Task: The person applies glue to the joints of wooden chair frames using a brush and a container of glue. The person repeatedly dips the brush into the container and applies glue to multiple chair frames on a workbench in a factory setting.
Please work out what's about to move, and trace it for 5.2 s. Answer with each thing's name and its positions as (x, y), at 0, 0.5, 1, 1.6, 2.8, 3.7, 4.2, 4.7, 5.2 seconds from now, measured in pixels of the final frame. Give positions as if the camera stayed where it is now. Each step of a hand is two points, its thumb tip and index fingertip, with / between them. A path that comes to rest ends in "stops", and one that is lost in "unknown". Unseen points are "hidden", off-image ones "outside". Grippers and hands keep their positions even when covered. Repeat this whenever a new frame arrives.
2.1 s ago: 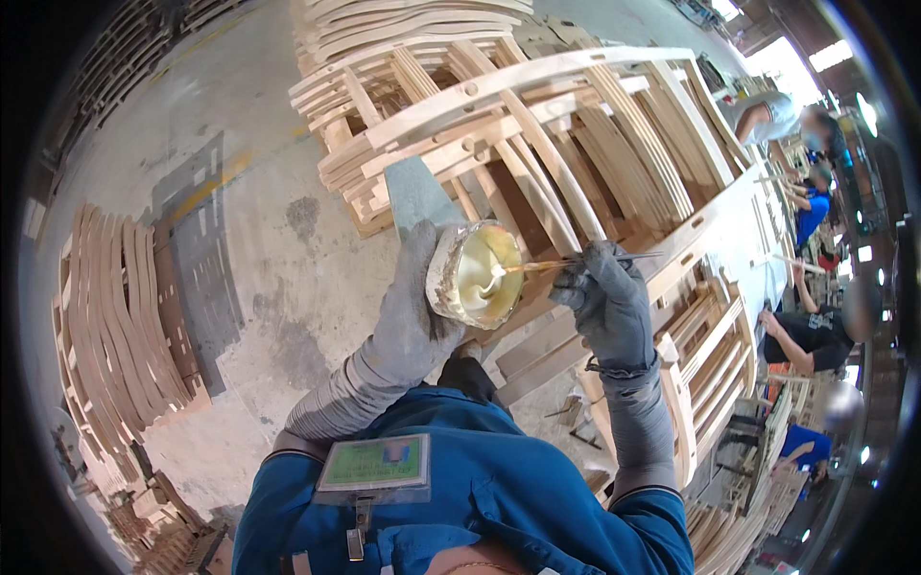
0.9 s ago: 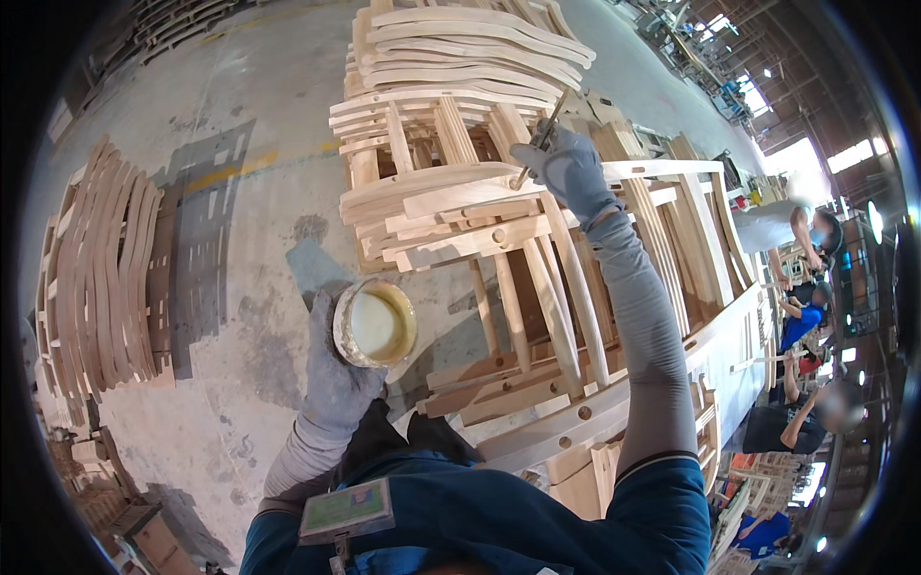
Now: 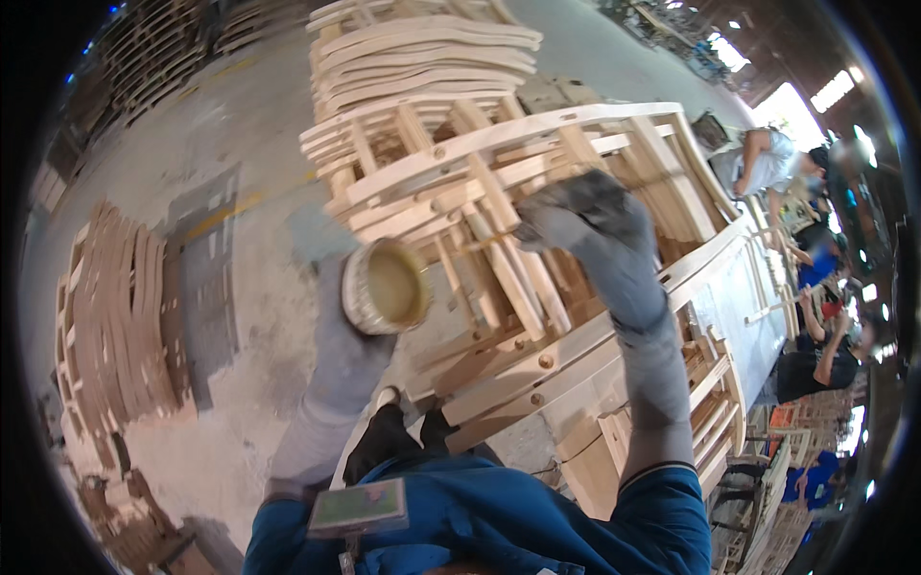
white glue cup: (384, 287) (521, 299) (530, 271) (454, 266) (487, 263) (616, 324) (595, 319) (577, 317) (557, 325)
thin glue brush: (540, 223) (629, 292) (608, 220) (613, 97) (636, 115) (666, 303) (722, 241) (690, 237) (695, 230)
flat gray-green scraper: (321, 240) (459, 228) (480, 217) (397, 222) (428, 210) (589, 258) (567, 259) (547, 257) (522, 265)
left hand: (407, 310)/(370, 251) (515, 326)/(486, 264) (532, 286)/(503, 240) (405, 256)/(431, 233) (459, 258)/(466, 225) (608, 366)/(594, 285) (594, 330)/(573, 281) (589, 357)/(543, 278) (567, 359)/(522, 285)
right hand: (546, 222)/(549, 196) (621, 301)/(624, 280) (627, 195)/(614, 197) (600, 90)/(604, 94) (637, 114)/(635, 110) (700, 290)/(688, 283) (712, 244)/(708, 244) (677, 251)/(682, 247) (682, 246)/(684, 242)

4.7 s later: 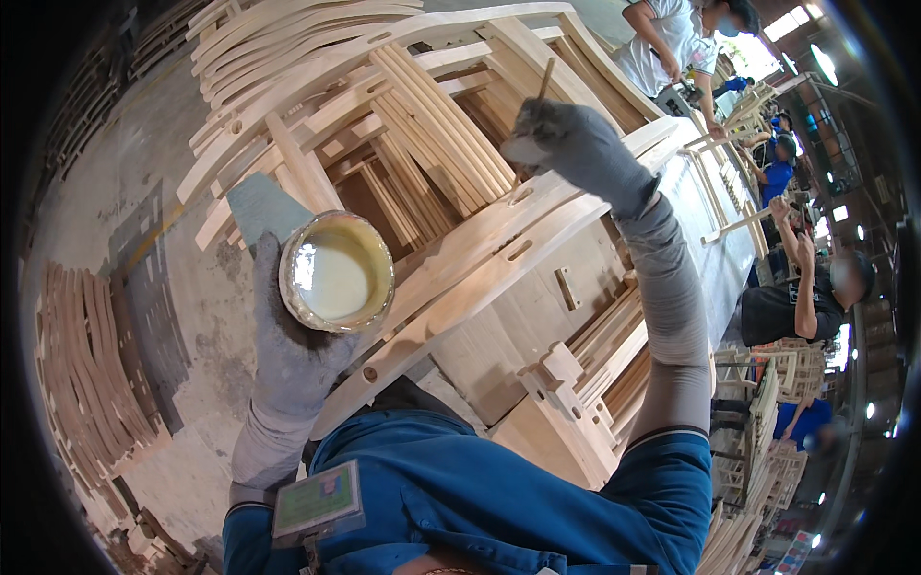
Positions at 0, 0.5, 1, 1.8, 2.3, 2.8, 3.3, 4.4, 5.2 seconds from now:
white glue cup: (337, 272) (318, 287) (333, 374) (585, 496) (664, 470) (649, 459) (629, 447) (661, 444) (653, 376)
thin glue brush: (532, 124) (540, 113) (624, 240) (646, 545) (668, 517) (671, 505) (652, 492) (672, 491) (732, 395)
flat gray-green scraper: (265, 210) (244, 228) (259, 297) (611, 432) (680, 420) (666, 414) (647, 405) (672, 395) (658, 328)
left hand: (370, 322)/(278, 234) (342, 328)/(260, 249) (352, 421)/(272, 324) (592, 460)/(611, 459) (662, 464)/(670, 435) (656, 434)/(662, 432) (634, 423)/(643, 421) (670, 423)/(669, 411) (657, 346)/(656, 348)
right hand: (510, 147)/(526, 142) (523, 140)/(530, 135) (653, 254)/(639, 236) (620, 536)/(641, 536) (665, 534)/(673, 532) (677, 508)/(677, 506) (645, 486)/(648, 489) (661, 499)/(673, 497) (734, 398)/(734, 395)

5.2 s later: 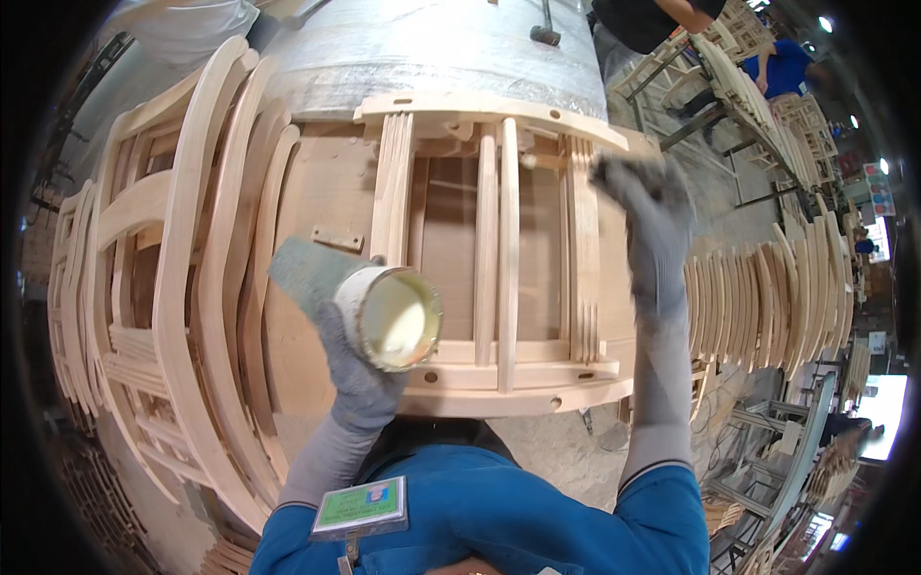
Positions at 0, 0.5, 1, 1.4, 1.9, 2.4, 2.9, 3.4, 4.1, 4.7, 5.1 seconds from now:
white glue cup: (390, 318) (321, 288) (318, 285) (312, 297) (337, 325) (331, 306) (280, 261) (271, 260) (270, 266) (262, 276) (300, 340)
thin glue brush: (612, 172) (586, 80) (587, 81) (609, 94) (474, 330) (428, 270) (469, 69) (453, 62) (421, 56) (470, 69) (380, 356)
flat gray-green scraper: (309, 275) (255, 259) (254, 258) (243, 266) (257, 274) (265, 257) (234, 235) (229, 237) (230, 240) (209, 250) (230, 295)
left hand: (315, 310)/(371, 268) (264, 288)/(297, 250) (261, 287)/(294, 250) (255, 297)/(293, 256) (277, 314)/(327, 273) (272, 287)/(328, 259) (237, 258)/(272, 229) (230, 258)/(258, 231) (231, 262)/(265, 236) (223, 280)/(247, 242) (243, 329)/(286, 294)
right hand: (618, 179)/(620, 167) (571, 76)/(583, 82) (567, 77)/(581, 80) (594, 94)/(598, 91) (448, 347)/(445, 323) (453, 250)/(445, 247) (469, 50)/(473, 61) (439, 51)/(455, 59) (399, 57)/(422, 63) (459, 63)/(465, 60) (369, 365)/(360, 342)

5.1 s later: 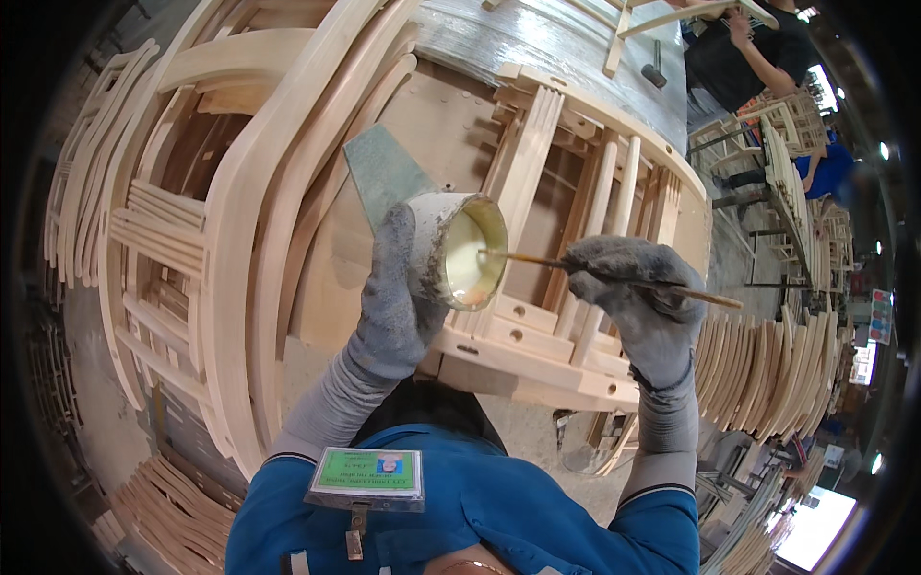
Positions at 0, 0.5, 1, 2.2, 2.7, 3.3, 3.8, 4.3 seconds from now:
white glue cup: (459, 250) (469, 384) (371, 386) (326, 355) (341, 378) (417, 449) (295, 511) (175, 475)
thin glue brush: (612, 277) (572, 349) (569, 380) (494, 363) (499, 368) (555, 492) (442, 561) (251, 520)
flat gray-green scraper: (384, 172) (384, 314) (292, 344) (253, 303) (260, 323) (327, 396) (202, 494) (128, 457)
left hand: (393, 215)/(453, 197) (397, 360)/(464, 325) (347, 412)/(335, 345) (265, 350)/(292, 309) (319, 414)/(288, 320) (409, 465)/(397, 402) (340, 516)/(243, 496) (199, 488)/(141, 457)
right hand: (586, 286)/(598, 260) (604, 348)/(592, 332) (579, 373)/(582, 367) (466, 359)/(489, 363) (470, 367)/(489, 368) (531, 493)/(557, 491) outside (274, 546)/(273, 542)

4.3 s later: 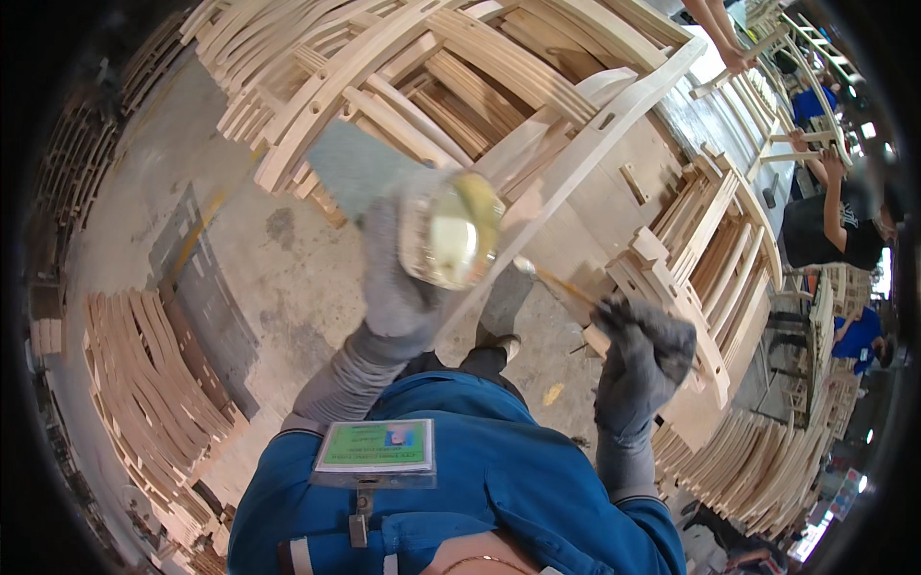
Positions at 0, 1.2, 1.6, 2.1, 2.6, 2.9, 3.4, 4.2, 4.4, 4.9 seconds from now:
white glue cup: (449, 230) (284, 208) (288, 210) (266, 221) (244, 211) (235, 205) (221, 238) (211, 243) (210, 226) (244, 171)
thin glue brush: (597, 305) (526, 285) (527, 292) (335, 270) (298, 265) (282, 168) (302, 63) (298, 56) (301, 47) (321, 188)
flat gray-green scraper: (357, 167) (226, 165) (230, 165) (214, 171) (192, 188) (188, 199) (175, 240) (166, 244) (162, 224) (184, 164)
left hand: (468, 264)/(395, 179) (235, 216)/(256, 179) (237, 200)/(273, 170) (224, 209)/(272, 169) (239, 223)/(228, 176) (248, 215)/(217, 186) (249, 245)/(193, 234) (240, 245)/(190, 233) (239, 230)/(190, 210) (216, 193)/(227, 140)
right hand: (630, 332)/(646, 320) (499, 257)/(515, 271) (506, 272)/(524, 280) (328, 296)/(334, 266) (304, 289)/(312, 274) (290, 169)/(296, 150) (285, 71)/(306, 60) (287, 71)/(303, 61) (292, 60)/(306, 51) (317, 223)/(320, 201)

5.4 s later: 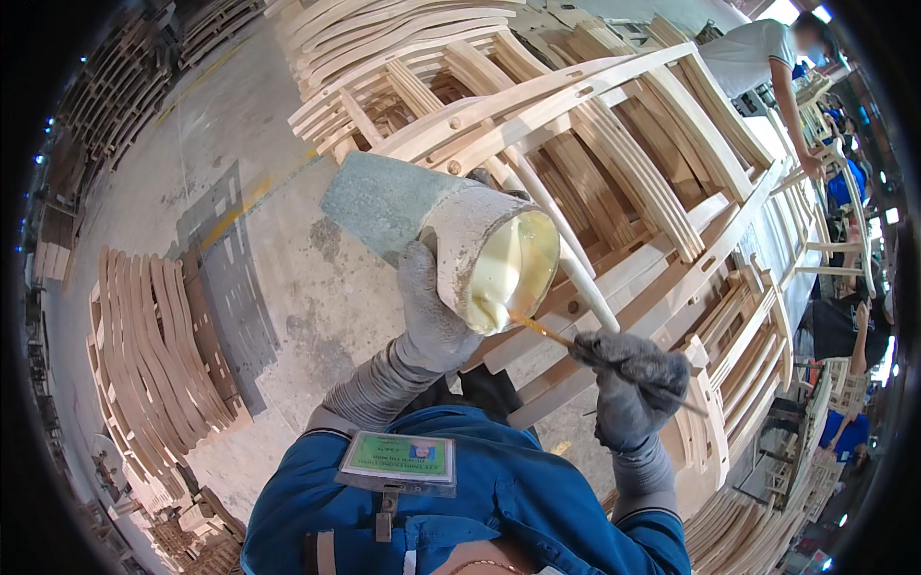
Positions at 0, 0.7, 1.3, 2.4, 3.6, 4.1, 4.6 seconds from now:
white glue cup: (497, 262) (432, 234) (419, 236) (491, 242) (492, 250) (469, 249) (454, 248)
thin glue brush: (604, 362) (638, 77) (614, 69) (656, 278) (763, 266) (753, 232) (743, 231)
flat gray-green scraper: (381, 203) (361, 191) (352, 197) (382, 192) (413, 198) (399, 195) (382, 198)
left hand: (439, 252)/(469, 187) (451, 254)/(406, 206) (437, 256)/(394, 209) (504, 289)/(434, 196) (514, 297)/(438, 213) (484, 277)/(425, 207) (477, 282)/(406, 215)
right hand: (606, 385)/(625, 365) (651, 62)/(644, 64) (600, 70)/(604, 71) (633, 287)/(659, 261) (789, 270)/(784, 264) (742, 227)/(742, 232) (731, 232)/(735, 231)

